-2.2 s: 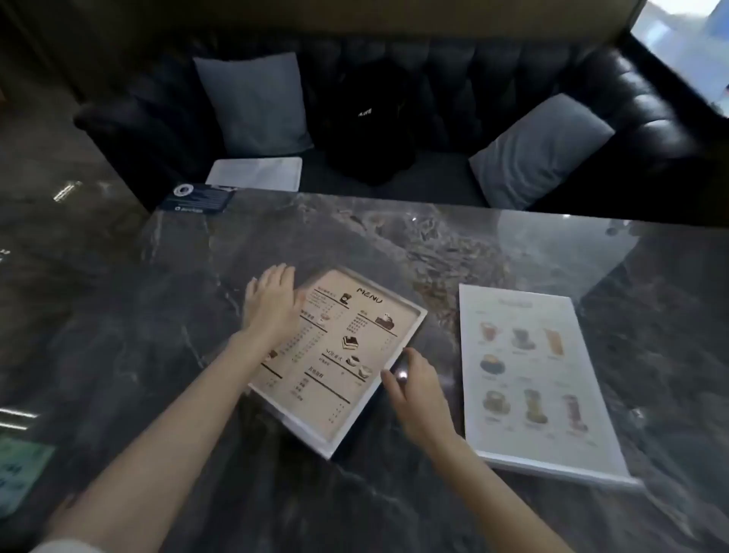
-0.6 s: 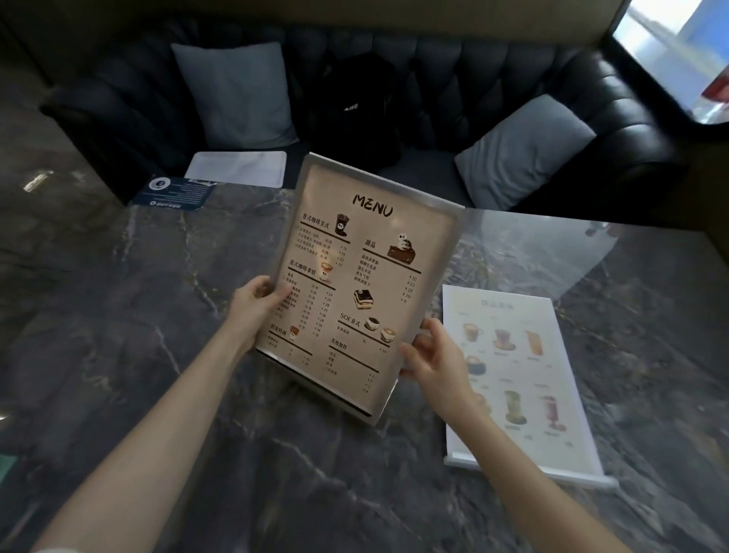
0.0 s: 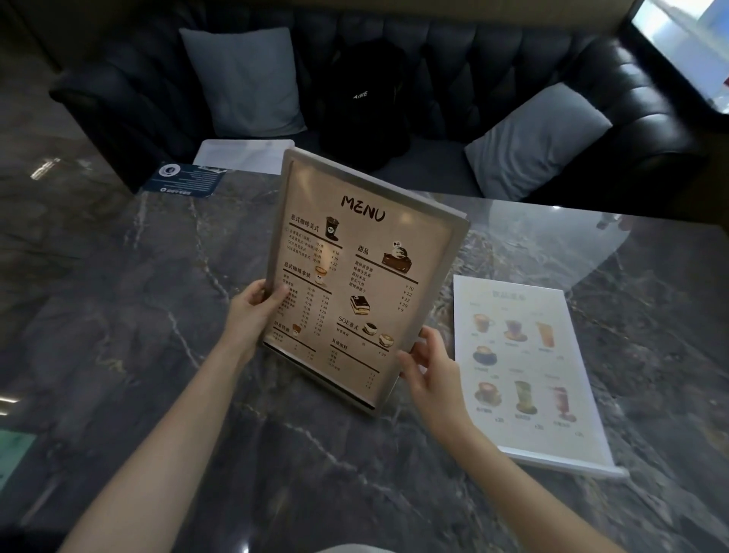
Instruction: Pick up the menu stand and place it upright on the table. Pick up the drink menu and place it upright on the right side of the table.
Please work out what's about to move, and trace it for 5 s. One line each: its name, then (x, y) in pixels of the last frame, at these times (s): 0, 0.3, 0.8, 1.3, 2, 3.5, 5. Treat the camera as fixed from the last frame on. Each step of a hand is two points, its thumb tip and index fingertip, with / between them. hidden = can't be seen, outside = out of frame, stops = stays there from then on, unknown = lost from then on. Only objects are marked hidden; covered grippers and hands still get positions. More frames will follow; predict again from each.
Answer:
metal-framed brown menu stand: (355, 279) (341, 297) (335, 300) stops
white acrylic drink menu: (526, 371) (526, 371) (526, 371) (526, 371) (525, 370) outside outside
left hand: (288, 287)/(287, 282) (277, 304)/(279, 296) (275, 310)/(276, 295) (302, 338)/(299, 327) (485, 400)/(441, 362) outside outside
right hand: (400, 352)/(404, 330) (390, 372)/(391, 348) (390, 375)/(390, 362) (442, 373)/(436, 365) (602, 441)/(611, 415) outside outside

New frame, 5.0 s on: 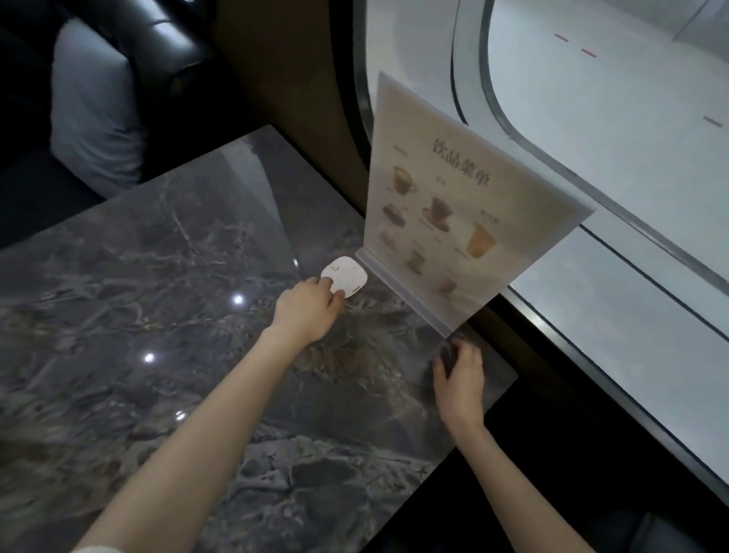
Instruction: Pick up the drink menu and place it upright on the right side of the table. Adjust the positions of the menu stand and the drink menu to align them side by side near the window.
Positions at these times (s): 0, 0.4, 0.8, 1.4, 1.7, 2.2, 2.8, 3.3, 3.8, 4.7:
metal-framed brown menu stand: outside outside outside outside outside outside outside outside (114, 173) (279, 126)
left hand: (338, 290)/(324, 284) (191, 380)/(185, 375) outside outside outside outside outside outside outside/(51, 187) (210, 120)/(232, 130)
right hand: (440, 356)/(450, 342) (284, 386)/(300, 349) outside outside outside outside outside outside (233, 270)/(220, 242) (316, 206)/(316, 188)

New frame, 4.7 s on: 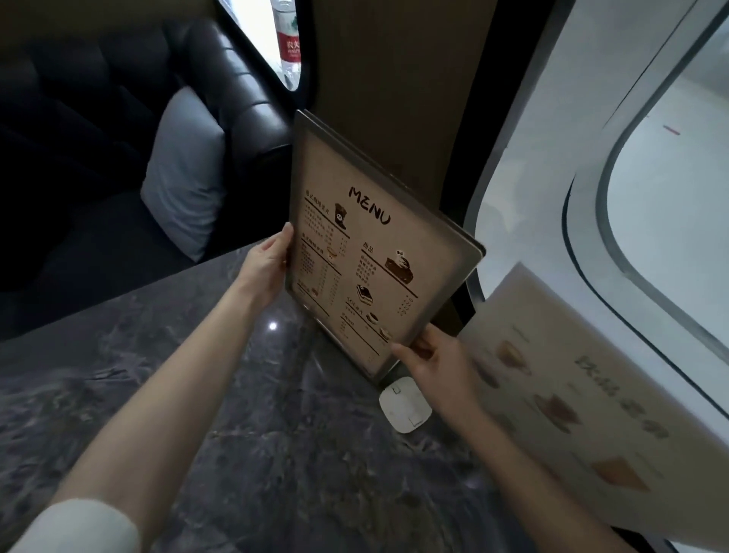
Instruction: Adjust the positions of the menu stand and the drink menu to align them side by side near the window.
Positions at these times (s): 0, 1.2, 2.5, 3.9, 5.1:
metal-framed brown menu stand: (364, 253) (383, 268) (387, 284) (425, 251) (462, 303)
left hand: (292, 227)/(311, 235) (324, 254)/(313, 246) (344, 331)/(363, 330) (413, 310)/(387, 303) (475, 424)/(459, 387)
right hand: (392, 343)/(393, 319) (396, 352)/(400, 329) (425, 223)/(428, 178) (468, 194)/(474, 216) (627, 288)/(582, 305)

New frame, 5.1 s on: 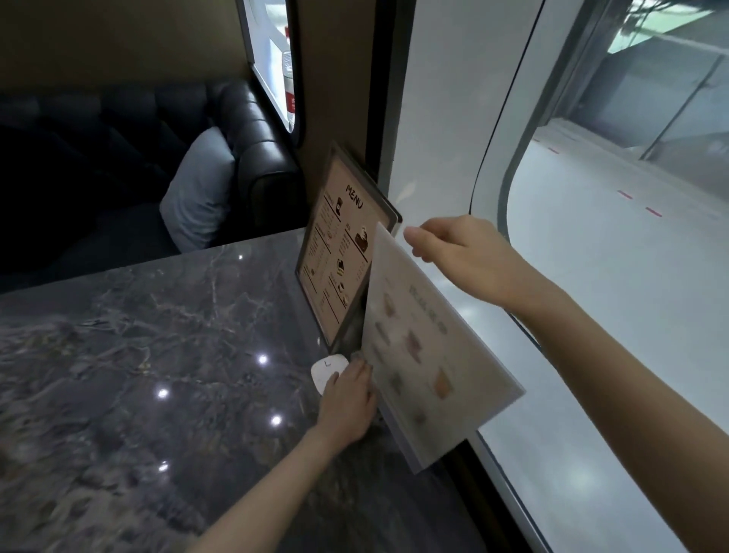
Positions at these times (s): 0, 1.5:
left hand: (376, 381)/(373, 356) (363, 417)/(352, 383)
right hand: (406, 220)/(405, 246) (429, 241)/(423, 251)

